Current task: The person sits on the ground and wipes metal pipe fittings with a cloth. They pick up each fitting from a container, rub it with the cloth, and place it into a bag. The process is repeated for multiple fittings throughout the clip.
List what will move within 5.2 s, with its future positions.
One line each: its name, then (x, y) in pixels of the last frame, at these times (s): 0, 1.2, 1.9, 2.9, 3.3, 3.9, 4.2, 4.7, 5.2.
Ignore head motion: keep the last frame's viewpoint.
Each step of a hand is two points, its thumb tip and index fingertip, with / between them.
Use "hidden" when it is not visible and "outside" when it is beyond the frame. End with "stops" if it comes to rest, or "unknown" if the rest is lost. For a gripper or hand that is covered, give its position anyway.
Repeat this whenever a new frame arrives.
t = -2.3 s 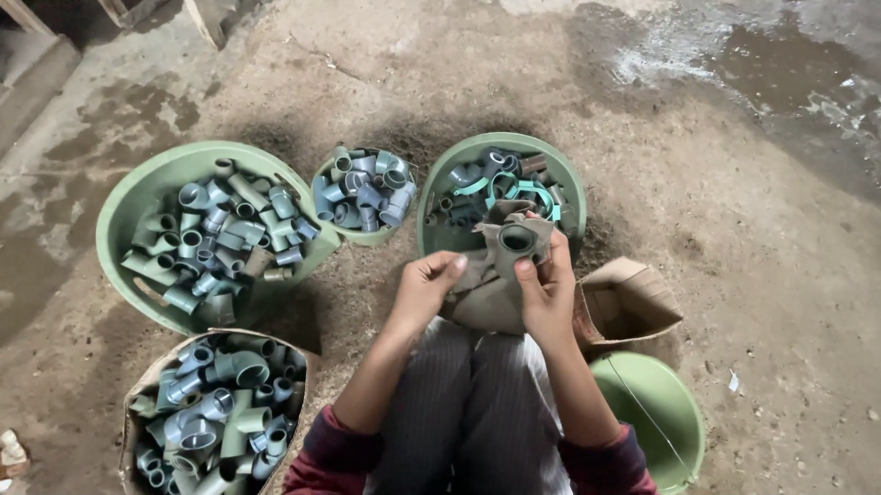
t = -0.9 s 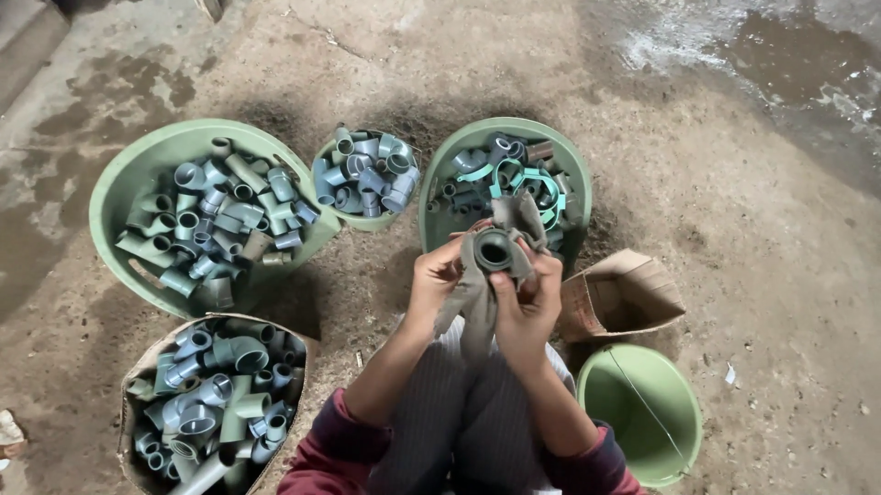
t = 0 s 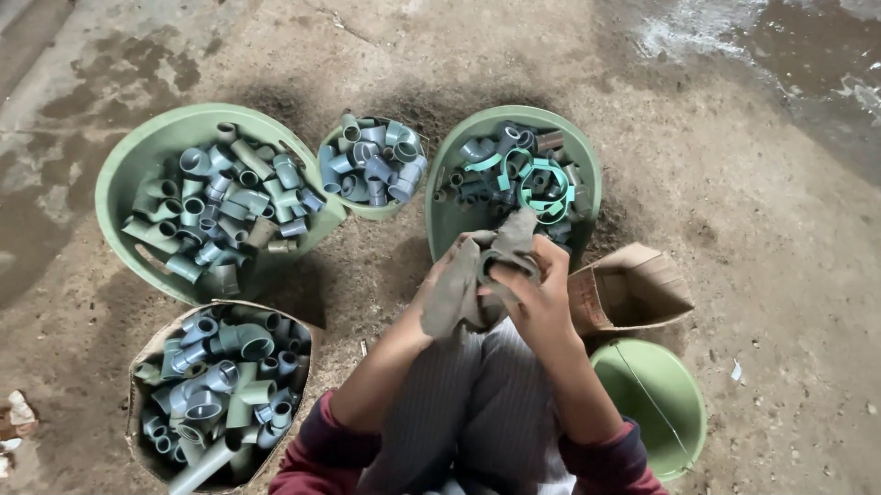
grey wiping cloth: (465, 282) (488, 248) (478, 275) (471, 253) (473, 295) (480, 273) (464, 286) (467, 288) (463, 301)
grey-green pipe coupling: (504, 269) (543, 261) (512, 248) (513, 259) (511, 279) (509, 263) (505, 278) (487, 287) (488, 289)
left hand: (472, 237)/(491, 230) (487, 270)/(478, 249) (479, 262)/(493, 237) (494, 268)/(484, 245) (495, 267)/(502, 258) (481, 282)/(478, 253) (491, 276)/(491, 262) (482, 283)/(485, 262) (476, 296)/(486, 281)
right hand: (485, 278)/(486, 267) (521, 279)/(539, 259) (511, 267)/(530, 238) (525, 264)/(531, 243) (520, 280)/(525, 254) (520, 273)/(510, 238) (513, 294)/(514, 261) (544, 270)/(554, 269) (513, 303)/(515, 292)

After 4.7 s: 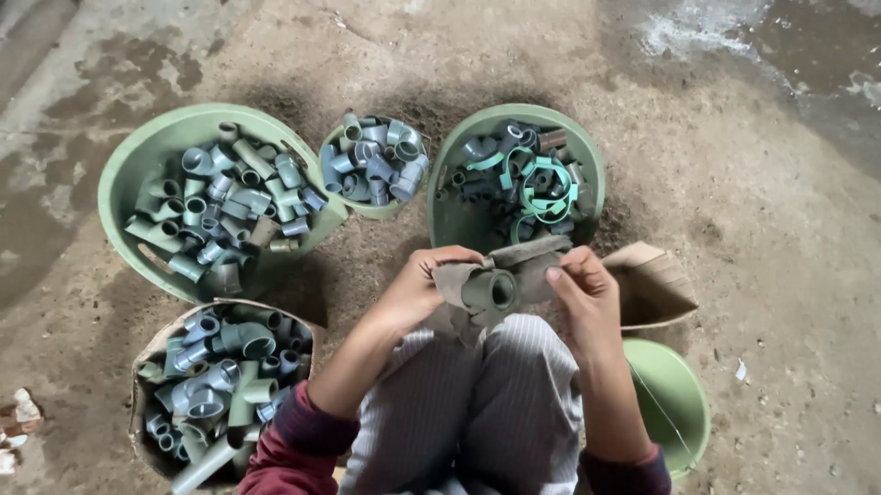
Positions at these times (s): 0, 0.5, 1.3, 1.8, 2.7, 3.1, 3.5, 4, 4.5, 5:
grey wiping cloth: (468, 289) (464, 302) (450, 274) (473, 295) (466, 293) (456, 331) (453, 299) (458, 307) (402, 343) (273, 412)
grey-green pipe coupling: (489, 289) (489, 290) (482, 265) (494, 274) (499, 304) (487, 297) (484, 290) (480, 282) (357, 276) (218, 387)
left hand: (483, 284)/(487, 263) (477, 297)/(488, 282) (433, 278)/(469, 237) (494, 278)/(503, 255) (470, 303)/(491, 272) (469, 295)/(468, 298) (456, 289)/(473, 272) (456, 276)/(475, 262) (349, 332)/(352, 305) (250, 406)/(260, 392)
right hand: (546, 271)/(556, 270) (514, 304)/(517, 293) (524, 276)/(539, 227) (493, 287)/(514, 244) (497, 317)/(494, 292) (494, 315)/(494, 266) (487, 279)/(501, 306) (499, 259)/(494, 263) (355, 261)/(375, 263) (219, 398)/(210, 376)

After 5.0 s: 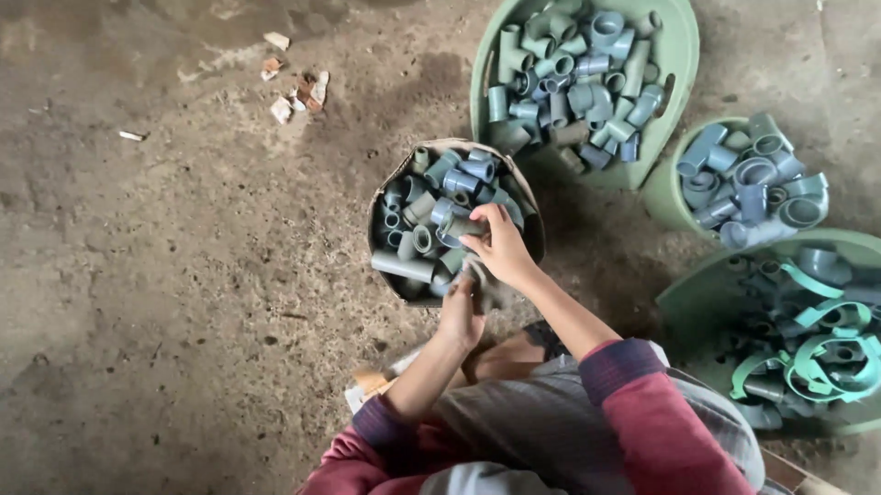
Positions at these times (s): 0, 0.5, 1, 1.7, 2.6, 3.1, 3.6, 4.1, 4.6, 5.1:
grey wiping cloth: (479, 286) (442, 291) (521, 309) (817, 414) outside outside outside outside outside outside
grey-green pipe coupling: (468, 228) (438, 251) stops
left hand: (473, 266)/(481, 260) (425, 273)/(429, 269) (514, 280)/(523, 272) (726, 278)/(729, 276) outside outside outside outside outside outside
right hand: (464, 239)/(475, 218) (439, 262)/(452, 255) (543, 305)/(522, 274) (868, 406)/(830, 381) (854, 466)/(841, 472) outside outside outside outside outside

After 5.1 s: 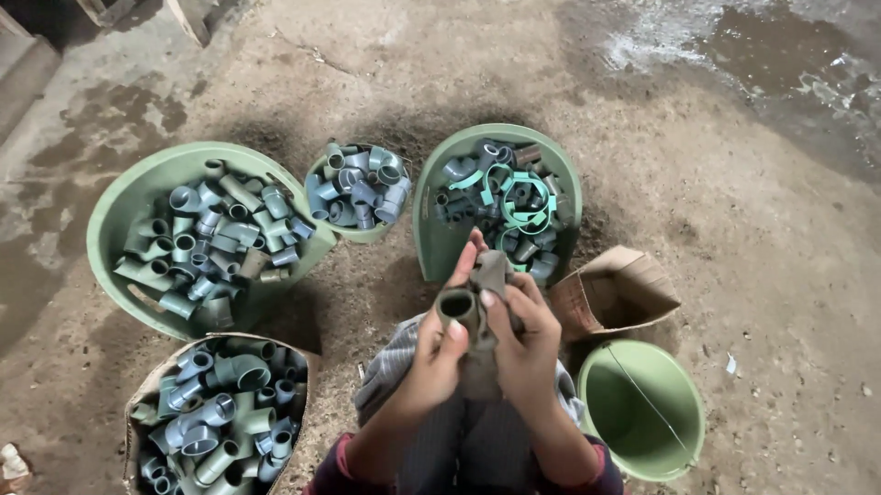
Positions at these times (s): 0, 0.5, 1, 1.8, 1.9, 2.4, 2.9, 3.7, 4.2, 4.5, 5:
grey wiping cloth: (487, 296) (465, 322) (491, 299) (481, 300) (482, 297) (478, 295) (497, 309) (488, 308) (494, 298) (503, 304) (486, 291)
olive threaded pipe fitting: (458, 311) (437, 290) (452, 305) (456, 289) (458, 283) (445, 271) (459, 301) (448, 289) (470, 287) (478, 283) (450, 298)
left hand: (461, 324)/(471, 247) (413, 296)/(448, 265) (456, 312)/(462, 289) (445, 286)/(465, 277) (440, 277)/(467, 265) (446, 279)/(449, 242) (445, 301)/(469, 264) (471, 306)/(464, 269) (455, 308)/(453, 272) (472, 301)/(475, 261) (450, 306)/(442, 278)
right hand: (488, 295)/(476, 301) (452, 333)/(463, 336) (488, 305)/(491, 320) (480, 312)/(487, 318) (483, 307)/(488, 305) (474, 314)/(481, 316) (493, 313)/(496, 324) (476, 320)/(493, 336) (485, 319)/(483, 284) (495, 309)/(499, 314) (496, 318)/(493, 305)

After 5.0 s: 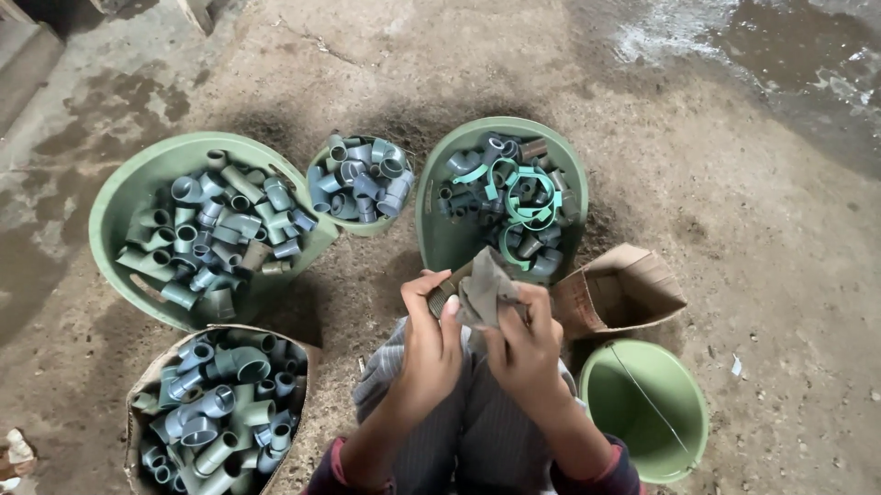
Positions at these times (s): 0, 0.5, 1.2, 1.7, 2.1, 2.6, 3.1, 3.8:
grey wiping cloth: (486, 289) (522, 275) (504, 312) (490, 305) (477, 306) (494, 300) (514, 308) (489, 304)
olive threaded pipe fitting: (449, 296) (469, 289) (465, 305) (456, 301) (445, 285) (461, 294) (483, 301) (453, 276)
left hand: (448, 303)/(441, 274) (465, 306)/(459, 278) (471, 319)/(475, 305) (440, 290)/(458, 285) (449, 290)/(444, 277) (444, 289)/(462, 266) (507, 317)/(484, 275) (432, 287)/(474, 268)
right hand: (496, 317)/(493, 304) (500, 293)/(515, 289) (481, 318)/(494, 329) (497, 315)/(499, 327) (477, 322)/(471, 318) (501, 322)/(507, 322) (524, 286)/(520, 304) (481, 324)/(492, 314)

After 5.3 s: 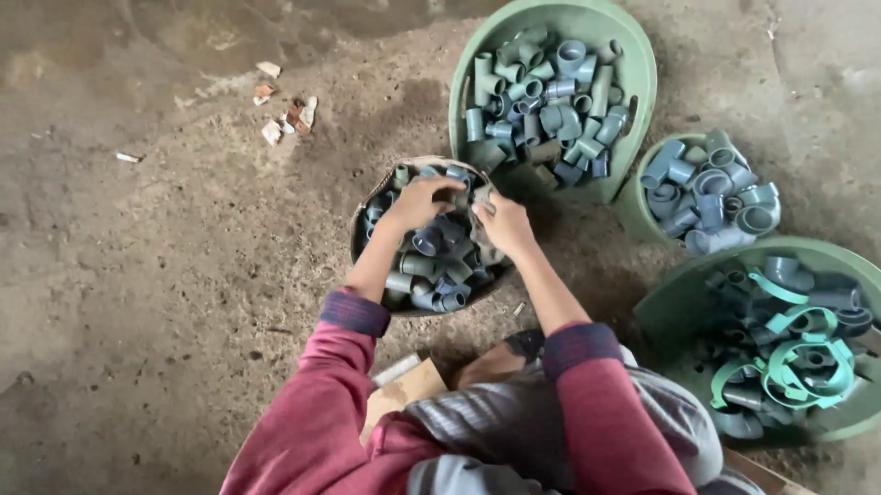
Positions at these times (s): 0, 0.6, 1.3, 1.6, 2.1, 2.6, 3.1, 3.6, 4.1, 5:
grey wiping cloth: (485, 227) (686, 299) (741, 304) (876, 408) outside (819, 483) (791, 460) (829, 482) outside (781, 462)
grey-olive threaded pipe adapter: hidden hidden (721, 274) (853, 357) (834, 476) (829, 459) (822, 441) (864, 460) (878, 494) (801, 442)
left hand: (454, 205)/(464, 189) (611, 238)/(614, 245) (737, 282)/(726, 265) (837, 359)/(860, 311) (826, 468)/(854, 472) (824, 424)/(874, 458) (820, 427)/(858, 451) outside outside (813, 417)/(839, 442)
right hand: (471, 207)/(483, 205) (684, 320)/(695, 297) (734, 299)/(742, 300) outside outside (829, 474)/(829, 453) (816, 449)/(810, 424) (819, 478)/(815, 474) outside (782, 460)/(801, 443)

